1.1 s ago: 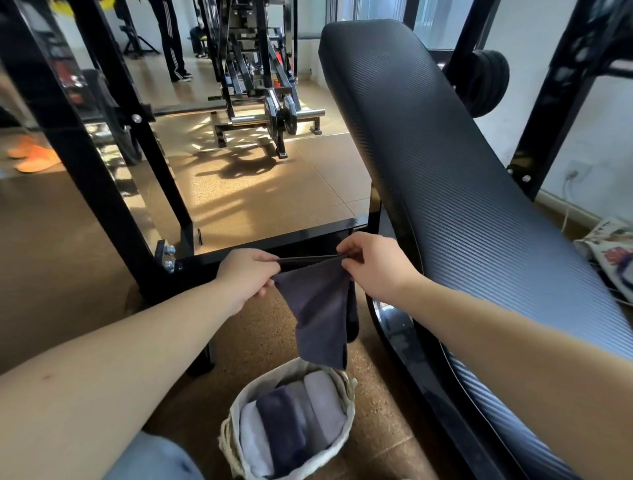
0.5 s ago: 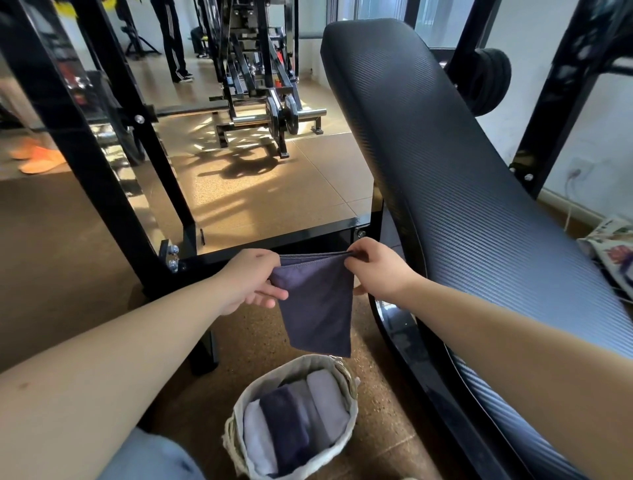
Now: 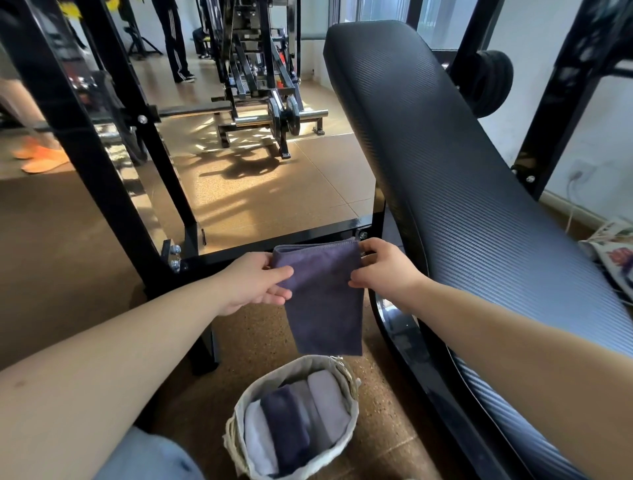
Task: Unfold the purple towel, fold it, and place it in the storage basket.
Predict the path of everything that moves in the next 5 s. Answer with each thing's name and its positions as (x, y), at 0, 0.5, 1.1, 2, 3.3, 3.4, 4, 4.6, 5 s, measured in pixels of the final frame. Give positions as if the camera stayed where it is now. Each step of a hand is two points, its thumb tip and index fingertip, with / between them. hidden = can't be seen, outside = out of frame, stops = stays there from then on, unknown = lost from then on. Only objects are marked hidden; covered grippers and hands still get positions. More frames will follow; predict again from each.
left hand: (291, 273)/(286, 267) (279, 263)/(273, 255) (290, 274)/(292, 249) (279, 246)/(285, 256) (291, 286)/(297, 250) (292, 294)/(297, 252) (296, 279)/(303, 264) (287, 257)/(286, 247) (278, 257)/(294, 254)
right hand: (350, 277)/(349, 251) (356, 260)/(363, 246) (350, 273)/(350, 242) (348, 253)/(344, 256) (347, 279)/(340, 253) (346, 288)/(342, 252) (355, 278)/(342, 260) (352, 260)/(346, 257) (344, 264)/(355, 236)

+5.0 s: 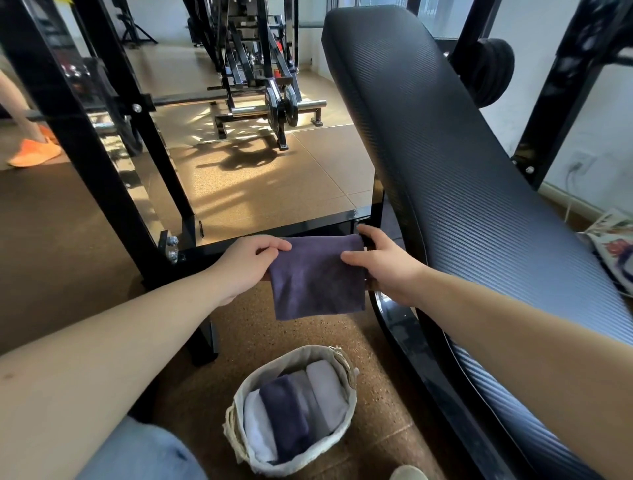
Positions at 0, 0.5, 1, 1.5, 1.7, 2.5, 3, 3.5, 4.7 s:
purple towel: (318, 276) (318, 268) (317, 260) (314, 263) (325, 257) (311, 266) (308, 276) (307, 311) (303, 398)
left hand: (276, 247)/(292, 244) (290, 278)/(291, 234) (284, 255)/(288, 227) (282, 254)/(285, 220) (282, 251)/(280, 224) (309, 269)/(289, 212) (299, 242)/(282, 228) (300, 282)/(287, 255) (294, 427)/(289, 399)
right hand: (343, 254)/(354, 226) (340, 275)/(341, 233) (340, 263)/(343, 247) (333, 271)/(339, 247) (341, 261)/(352, 244) (317, 270)/(326, 230) (315, 295)/(312, 233) (318, 334)/(305, 271) (314, 413)/(301, 364)

